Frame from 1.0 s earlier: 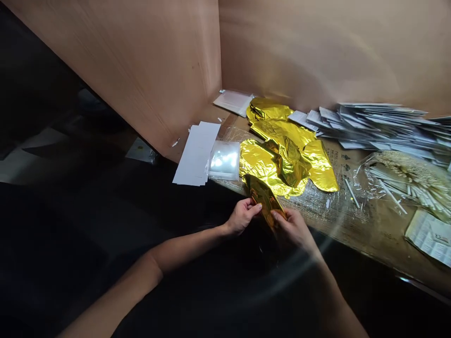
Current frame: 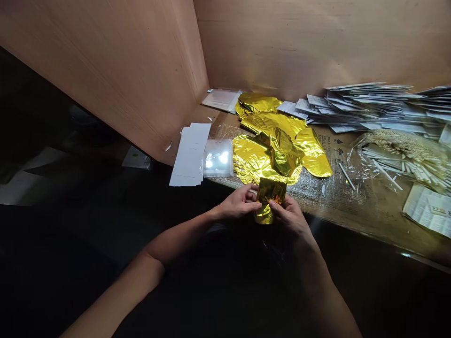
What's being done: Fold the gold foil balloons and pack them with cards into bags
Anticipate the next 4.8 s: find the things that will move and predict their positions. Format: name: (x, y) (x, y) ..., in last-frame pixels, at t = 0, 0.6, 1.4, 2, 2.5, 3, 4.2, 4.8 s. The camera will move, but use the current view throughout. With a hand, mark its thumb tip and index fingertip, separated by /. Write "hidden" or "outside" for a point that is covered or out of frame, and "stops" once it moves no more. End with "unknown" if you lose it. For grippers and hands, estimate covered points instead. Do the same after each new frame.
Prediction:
gold foil balloon: (269, 199) (252, 206) (249, 199) (243, 157) (264, 165) hidden hidden hidden
white folding printed card: (191, 154) (191, 154) (189, 153) (238, 132) (244, 145) (279, 204) (270, 187) (293, 209)
thin white straw: (347, 176) (347, 176) (347, 176) (347, 176) (347, 176) (347, 176) (295, 193) hidden
left hand: (265, 207)/(264, 191) (228, 176)/(230, 170) (177, 146)/(178, 148) (221, 150)/(216, 146) (241, 160)/(238, 157) (265, 186)/(260, 187) (271, 171)/(266, 171) (277, 166)/(265, 164)
right hand: (268, 203)/(265, 198) (255, 206)/(260, 213) (253, 197)/(254, 200) (248, 155)/(254, 159) (274, 159)/(278, 159) (271, 190)/(277, 196) (301, 192)/(302, 203) (305, 207)/(298, 203)

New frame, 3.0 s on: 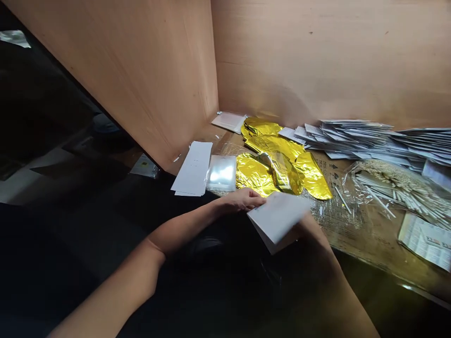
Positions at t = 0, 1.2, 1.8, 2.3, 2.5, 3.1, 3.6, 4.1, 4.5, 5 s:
white folding printed card: (279, 220) (272, 203) (293, 227) (280, 235) (269, 240) (276, 226) (281, 228) (288, 224) (311, 235) (321, 230)
clear plastic bag: (222, 174) (222, 174) (222, 174) (222, 174) (249, 178) (272, 202) (283, 209) (287, 209) (309, 220) (316, 223)
thin white straw: (342, 199) (298, 210) hidden hidden hidden hidden hidden hidden hidden hidden
left hand: (266, 201)/(261, 203) (272, 188)/(267, 187) (277, 184)/(266, 181) (251, 163)/(250, 170) (259, 163)/(252, 170) (278, 207)/(273, 200) (283, 208)/(273, 203) (291, 198)/(284, 197) (319, 225)/(311, 218) (331, 248)/(322, 238)
right hand: (272, 207)/(277, 212) (299, 210)/(301, 221) (303, 226)/(297, 222) (292, 230)/(281, 224) (279, 227)/(268, 224) (286, 220)/(281, 218) (291, 226)/(294, 216) (294, 238)/(290, 234) (314, 249)/(310, 253) (332, 249)/(327, 250)

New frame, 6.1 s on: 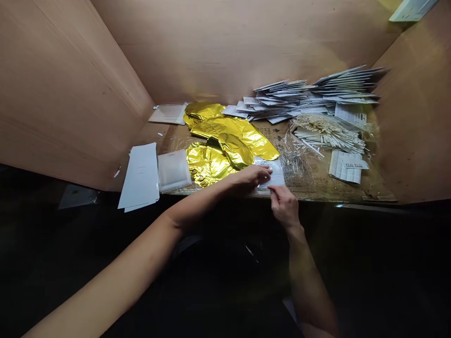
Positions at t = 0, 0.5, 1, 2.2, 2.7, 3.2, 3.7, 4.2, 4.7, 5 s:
gold foil balloon: (247, 144) (247, 144) (247, 144) (240, 148) (256, 136) (274, 139) (279, 115) (253, 177) (256, 177) (258, 176)
white folding printed card: (272, 175) (271, 173) (267, 183) hidden hidden hidden hidden hidden hidden hidden
left hand: (269, 183)/(270, 183) (268, 182)/(269, 185) (256, 197)/(260, 200) (216, 149)/(217, 145) (237, 125)/(236, 128) (274, 118)/(270, 91) (263, 105)/(266, 98) (241, 200)/(246, 199) (247, 200)/(247, 203) (248, 188)/(246, 190)
right hand: (274, 191)/(268, 189) (262, 191)/(259, 192) (276, 211)/(275, 205) (250, 147)/(260, 154) (272, 132)/(275, 137) (298, 114)/(315, 101) (294, 114)/(295, 106) (259, 204)/(254, 196) (264, 200)/(258, 199) (264, 190)/(262, 192)

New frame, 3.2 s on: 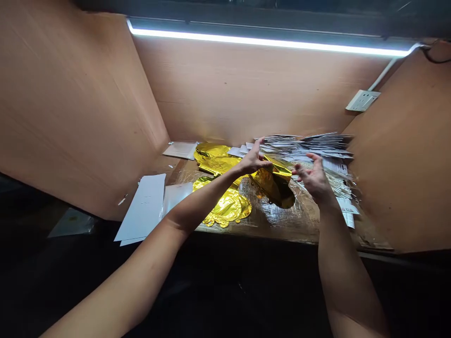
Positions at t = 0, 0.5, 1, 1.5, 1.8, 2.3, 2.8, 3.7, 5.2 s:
gold foil balloon: (273, 180) (277, 162) (255, 214) (258, 214) (259, 213) (259, 221) (256, 217) (242, 243) hidden
left hand: (274, 164)/(269, 144) (265, 155)/(268, 150) (243, 238)/(248, 237) (250, 239)/(249, 241) (250, 225)/(249, 227) (249, 237)/(257, 232) (247, 212)/(245, 216) (239, 241)/(241, 235) (138, 208)/(134, 212)
right hand: (293, 164)/(305, 155) (290, 164)/(290, 159) (262, 244)/(256, 234) (267, 239)/(261, 238) (267, 228)/(264, 230) (262, 233)/(263, 224) (258, 217)/(263, 225) (253, 226)/(247, 224) unknown

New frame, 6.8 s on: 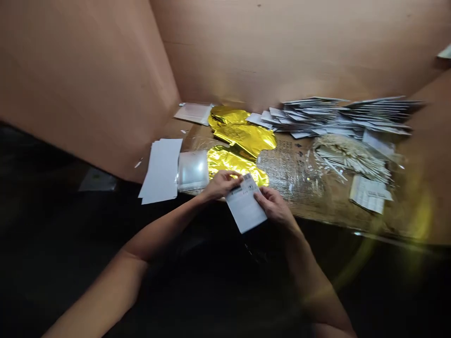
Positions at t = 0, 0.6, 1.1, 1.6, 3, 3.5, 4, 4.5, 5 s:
white folding printed card: (246, 204) (242, 198) (242, 194) (237, 197) (224, 226) (236, 207) (235, 237) (239, 214) (236, 216)
clear plastic bag: (192, 170) (192, 170) (192, 170) (192, 170) (177, 152) (216, 185) (223, 196) (228, 194) (235, 195)
thin white straw: hidden (329, 167) (322, 165) (256, 189) hidden hidden hidden hidden hidden
left hand: (247, 180)/(238, 187) (243, 181)/(237, 179) (240, 177)/(237, 178) (237, 180)/(233, 179) (181, 149)/(188, 162) (225, 185)/(227, 176) (231, 179)/(226, 185) (230, 187)/(230, 189) (230, 196)/(234, 198)
right hand: (255, 194)/(253, 197) (338, 173)/(339, 178) (310, 167)/(314, 174) (253, 185)/(252, 192) (231, 213)/(226, 208) (240, 203)/(236, 199) (241, 222)/(233, 223) (243, 210)/(244, 215) (244, 208)/(247, 201)

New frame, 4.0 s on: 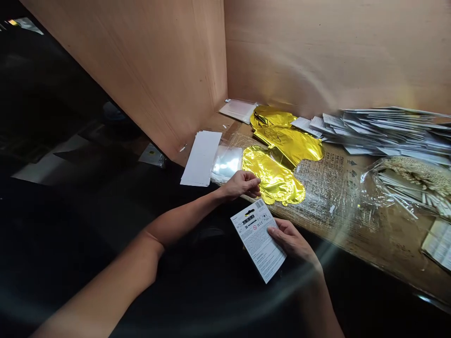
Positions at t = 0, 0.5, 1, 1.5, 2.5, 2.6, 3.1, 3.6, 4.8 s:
white folding printed card: (259, 239) (265, 218) (263, 219) (264, 220) (292, 220) (301, 223) (309, 229) (310, 222) (325, 204)
clear plastic bag: (254, 194) (259, 194) (267, 198) (269, 198) (293, 202) (302, 205) (313, 217) (312, 218) (325, 202)
left hand: (266, 179)/(257, 185) (262, 188)/(261, 190) (261, 197)/(263, 200) (271, 190)/(264, 183) (300, 219)/(290, 208) (305, 223)/(293, 210) (318, 225)/(308, 213) (301, 239)/(319, 232) unknown
right hand: (269, 226)/(258, 224) (271, 215)/(269, 220) (273, 213)/(276, 207) (274, 211)/(283, 199) (292, 226)/(294, 221) (302, 230)/(301, 224) (299, 240)/(287, 254) (305, 237)/(299, 239) (314, 228)/(305, 224)

